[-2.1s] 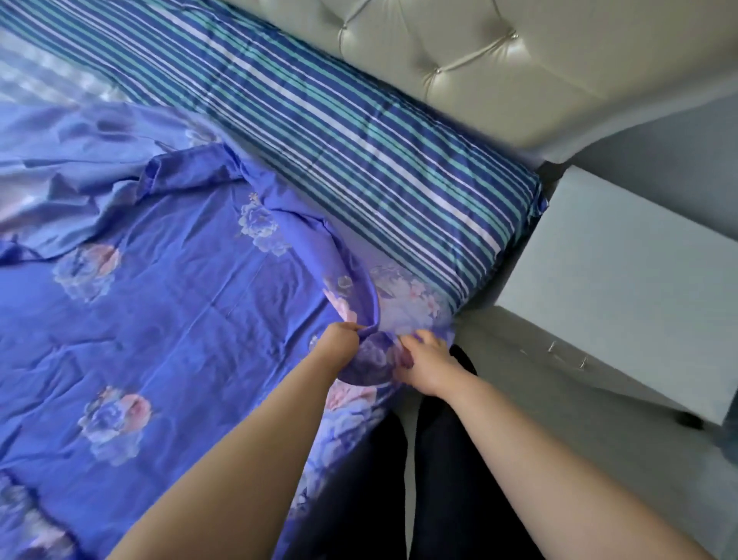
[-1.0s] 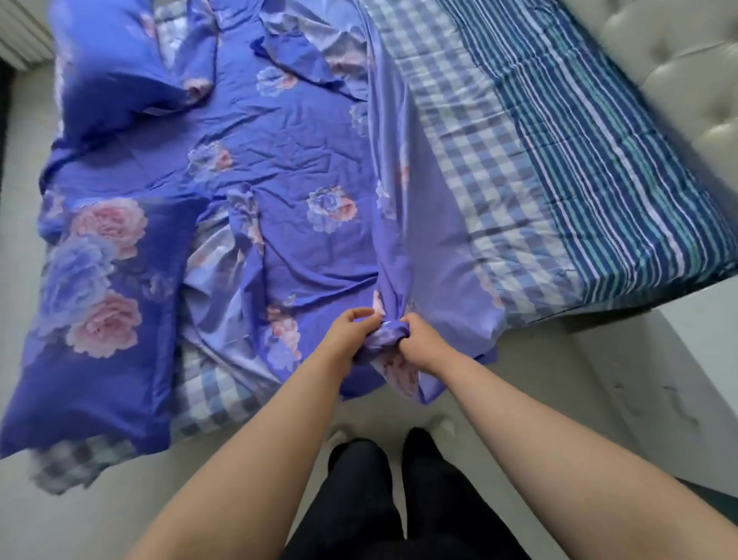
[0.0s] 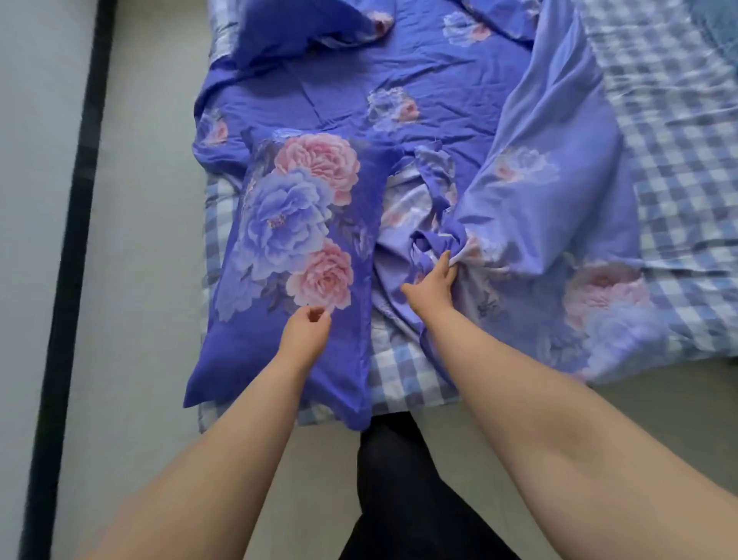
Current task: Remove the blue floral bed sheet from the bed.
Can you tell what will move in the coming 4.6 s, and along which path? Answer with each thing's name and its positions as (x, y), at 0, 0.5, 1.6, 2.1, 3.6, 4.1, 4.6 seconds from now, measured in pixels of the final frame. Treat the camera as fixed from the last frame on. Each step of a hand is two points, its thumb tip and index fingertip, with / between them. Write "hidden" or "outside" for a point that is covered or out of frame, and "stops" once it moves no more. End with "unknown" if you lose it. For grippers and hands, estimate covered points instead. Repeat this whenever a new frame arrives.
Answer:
blue floral bed sheet: (461, 150) (456, 169) (325, 84) (336, 66) outside outside outside
blue pillow with pink and blue roses: (294, 266) (294, 266) (280, 250) (278, 251) (297, 187) stops
left hand: (326, 315)/(325, 310) (311, 237)/(295, 219) (217, 180)/(220, 170) (244, 130)/(244, 122) outside outside outside
right hand: (407, 285)/(448, 252) (374, 315)/(393, 276) (324, 183)/(328, 185) (317, 181)/(318, 178) outside outside outside

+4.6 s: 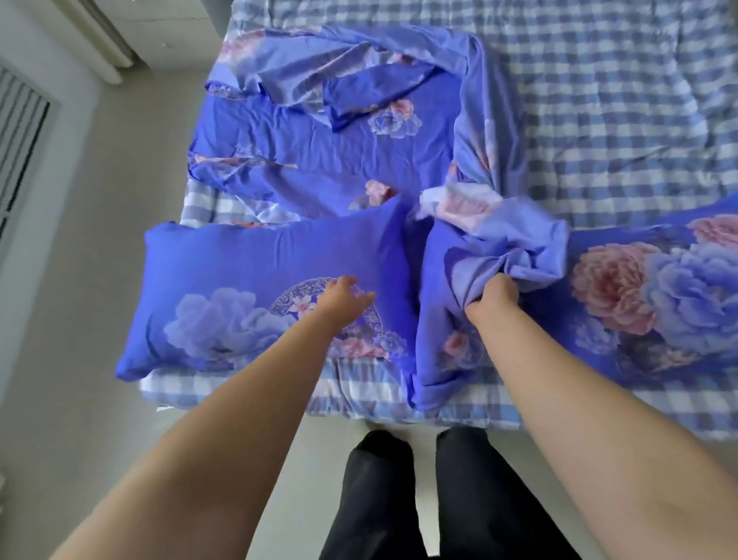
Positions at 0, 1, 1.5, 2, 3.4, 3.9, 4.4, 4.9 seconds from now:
blue floral bed sheet: (392, 162) (411, 175) (396, 160) (313, 132) (161, 50) (217, 98) (250, 48) (307, 83)
blue pillow with medallion print: (265, 294) (253, 294) (273, 288) (270, 295) (281, 308) stops
left hand: (373, 294)/(353, 280) (376, 284)/(376, 285) (355, 282)/(348, 283) (272, 303)/(283, 278) (111, 87)/(116, 95) (136, 87)/(118, 87) (182, 43)/(181, 48) (248, 61)/(245, 67)
right hand: (515, 279)/(516, 264) (395, 315)/(405, 325) (416, 296)/(416, 301) (378, 98)/(370, 93) outside (192, 180)/(200, 191) outside (262, 104)/(271, 111)

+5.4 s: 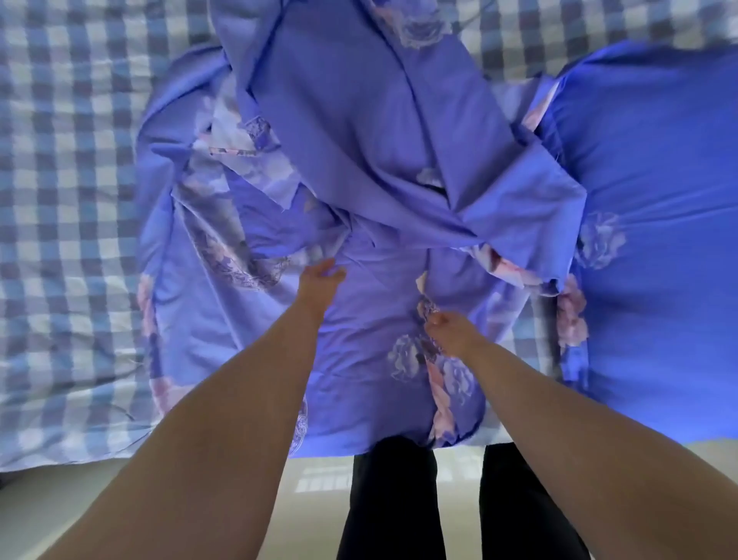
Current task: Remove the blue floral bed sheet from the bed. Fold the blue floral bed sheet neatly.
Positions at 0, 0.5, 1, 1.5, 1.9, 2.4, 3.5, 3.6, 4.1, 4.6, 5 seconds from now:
blue floral bed sheet: (352, 225) (359, 228) (361, 242) (367, 249) (402, 271) (532, 425) outside outside hidden hidden hidden
left hand: (343, 270)/(331, 262) (317, 239)/(315, 242) (323, 227)/(326, 232) (357, 289)/(334, 263) (456, 353)/(450, 359) (657, 502)/outside outside unknown
right hand: (425, 328)/(424, 328) (446, 319)/(467, 316) (434, 325)/(464, 324) (455, 347)/(465, 362) (457, 342)/(453, 327) outside/(578, 513) outside outside unknown

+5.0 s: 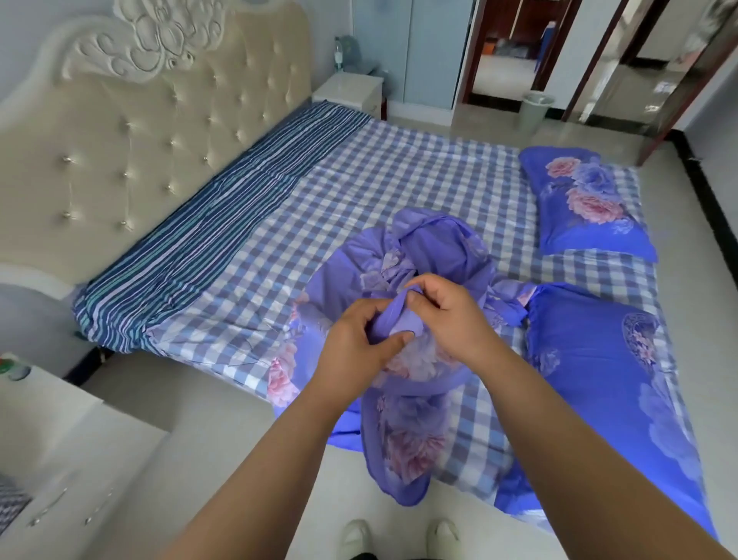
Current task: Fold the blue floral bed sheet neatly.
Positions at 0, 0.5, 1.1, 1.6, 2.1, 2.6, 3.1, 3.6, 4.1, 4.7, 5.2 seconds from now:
blue floral bed sheet: (398, 358) (441, 344) (486, 349) (509, 371) (527, 383) (525, 373) (520, 328) (527, 278) (503, 308) (433, 399) (438, 421)
left hand: (413, 332)/(402, 307) (433, 304)/(439, 320) (429, 298)/(418, 323) (469, 292)/(477, 292) (489, 293)/(479, 304) (481, 282)/(473, 294) (463, 310)/(447, 317) (343, 273)/(335, 278) (328, 310)/(338, 331) (295, 388)/(290, 421) (332, 438)/(302, 454)
right hand: (406, 293)/(401, 300) (428, 297)/(437, 302) (470, 283)/(447, 284) (447, 270)/(447, 302) (500, 277)/(510, 306) (486, 281)/(525, 296) (552, 135)/(563, 162) outside outside (696, 147)/outside outside

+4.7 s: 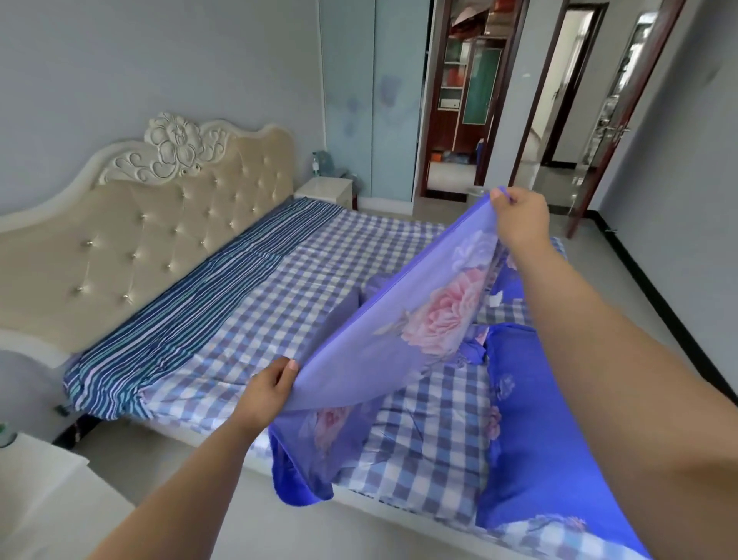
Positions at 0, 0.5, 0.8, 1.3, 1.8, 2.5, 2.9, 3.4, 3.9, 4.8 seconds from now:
blue floral bed sheet: (386, 346) (391, 363) (399, 360) (432, 362) (445, 373) (456, 353) (445, 373) (460, 360) (375, 444) (369, 435)
left hand: (293, 364)/(291, 385) (321, 408)/(298, 418) (330, 389)/(326, 400) (361, 400)/(349, 406) (384, 436)/(374, 441) (449, 381)/(449, 382) (430, 395)/(414, 387) (415, 365)/(422, 376) (218, 516)/(210, 515) (316, 364)/(324, 373)
right hand: (495, 193)/(512, 208) (521, 211)/(526, 235) (563, 230)/(567, 253) (587, 234)/(582, 251) (592, 234)/(605, 256) (454, 412)/(454, 413) (446, 319)/(445, 327) (453, 265)/(500, 288) (330, 392)/(364, 400) (327, 376)/(340, 371)

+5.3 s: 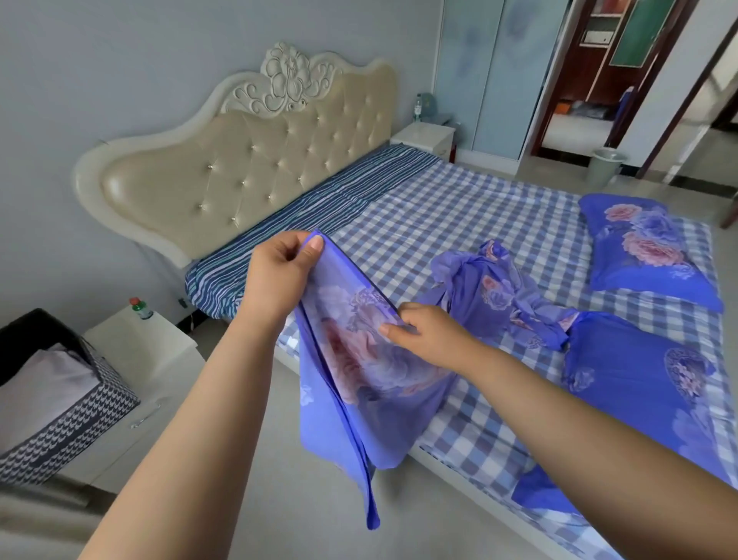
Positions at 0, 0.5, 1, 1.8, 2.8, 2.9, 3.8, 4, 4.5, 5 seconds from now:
blue floral bed sheet: (398, 369) (373, 361) (370, 356) (360, 361) (379, 353) (376, 362) (358, 366) (370, 354) (376, 366) (384, 349)
left hand: (317, 239)/(321, 259) (201, 267)/(213, 275) (175, 301)/(187, 307) (175, 308)/(185, 313) (363, 303)/(339, 323) (353, 306)/(332, 330) (319, 325)/(295, 348) (310, 327)/(294, 352) (298, 366)/(284, 386) (300, 379)/(283, 403)
right hand: (381, 326)/(410, 338) (414, 339)/(436, 344) (429, 320)/(447, 333) (428, 320)/(428, 320) (371, 322)/(384, 324) (371, 333)/(380, 330) (374, 323)/(368, 326) (415, 312)/(411, 319) (388, 349)/(398, 356) (369, 377)/(359, 385)

